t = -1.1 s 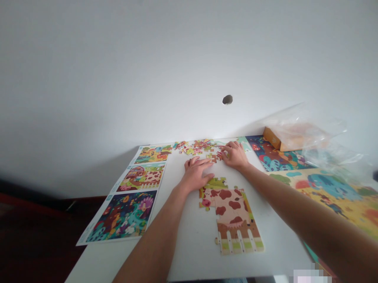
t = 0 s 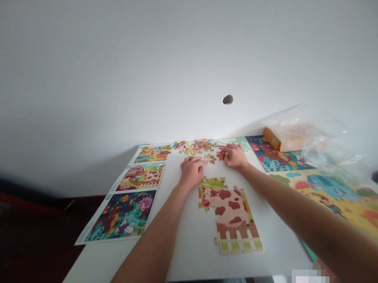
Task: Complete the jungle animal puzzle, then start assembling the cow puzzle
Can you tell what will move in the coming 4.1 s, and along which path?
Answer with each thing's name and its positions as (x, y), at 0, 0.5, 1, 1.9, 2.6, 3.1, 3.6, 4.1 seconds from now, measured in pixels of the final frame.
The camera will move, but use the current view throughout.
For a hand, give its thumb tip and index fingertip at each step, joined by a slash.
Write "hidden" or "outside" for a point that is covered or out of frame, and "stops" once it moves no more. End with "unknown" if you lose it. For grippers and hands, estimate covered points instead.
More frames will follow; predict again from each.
left hand: (201, 167)/(207, 163) (192, 165)/(200, 160) (194, 166)/(204, 165) (199, 159)/(198, 153) (209, 162)/(207, 153) (213, 167)/(216, 162) (208, 162)/(211, 156) (204, 162)/(207, 160)
right hand: (224, 155)/(222, 153) (249, 150)/(241, 144) (249, 154)/(246, 150) (239, 162)/(237, 154) (236, 164)/(234, 153) (235, 168)/(229, 157) (235, 166)/(231, 158) (234, 171)/(225, 162)

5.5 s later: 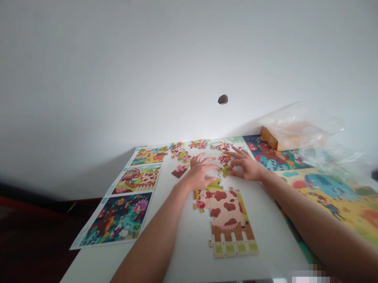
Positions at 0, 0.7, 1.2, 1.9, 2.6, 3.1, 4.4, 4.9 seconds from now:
green puzzle piece with white sheep: (224, 171) (229, 173) (229, 171) (226, 169) (227, 181) (227, 181) (227, 185) (228, 186)
left hand: (214, 179)/(220, 168) (214, 179)/(220, 174) (213, 179)/(220, 175) (219, 178)/(225, 161) (214, 179)/(222, 172) (214, 180)/(222, 174) (222, 185)/(224, 184) (224, 189)/(228, 186)
right hand: (230, 174)/(231, 171) (232, 180)/(228, 171) (233, 178)/(229, 168) (229, 166)/(226, 164) (230, 174)/(231, 174) (229, 173)/(233, 175) (230, 179)/(229, 178) (234, 181)/(233, 180)

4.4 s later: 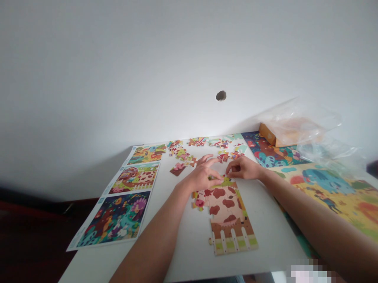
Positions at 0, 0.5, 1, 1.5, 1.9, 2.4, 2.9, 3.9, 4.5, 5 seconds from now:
brown and pink puzzle piece: (178, 169) (178, 169) (178, 169) (178, 169) (178, 169) (180, 166) (186, 165) (196, 163) (201, 165) (203, 166)
pale green puzzle piece: hidden hidden hidden (238, 145) (238, 145) (238, 145) (240, 150) (231, 158) (242, 145) (239, 143)
yellow-green and pink puzzle piece: hidden (191, 161) (191, 161) (191, 161) (193, 161) (196, 161) (199, 161) (206, 163) (212, 163) (212, 163)
left hand: (221, 182)/(223, 181) (223, 186)/(227, 183) (222, 185)/(227, 182) (220, 180)/(224, 178) (199, 162)/(198, 158) (207, 165)/(208, 160) (199, 160)/(192, 156) (193, 160)/(191, 156) (195, 159)/(187, 153) (208, 166)/(203, 153)
right hand: (229, 176)/(228, 175) (232, 178)/(232, 177) (231, 177)/(230, 174) (235, 158)/(233, 159) (236, 158)/(233, 155) (238, 157)/(236, 151) (241, 154)/(242, 150) (234, 156)/(235, 159) (249, 144)/(248, 146) (235, 155)/(233, 147)

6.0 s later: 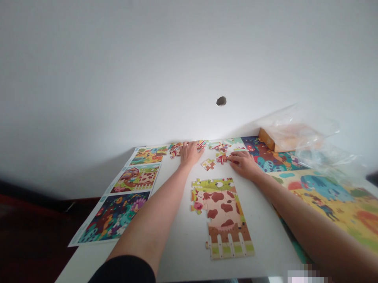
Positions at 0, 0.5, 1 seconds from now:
red striped puzzle piece: (200, 145) (199, 144) (195, 152)
left hand: (203, 149)/(200, 143) (200, 147)/(198, 140) (192, 158)/(189, 151)

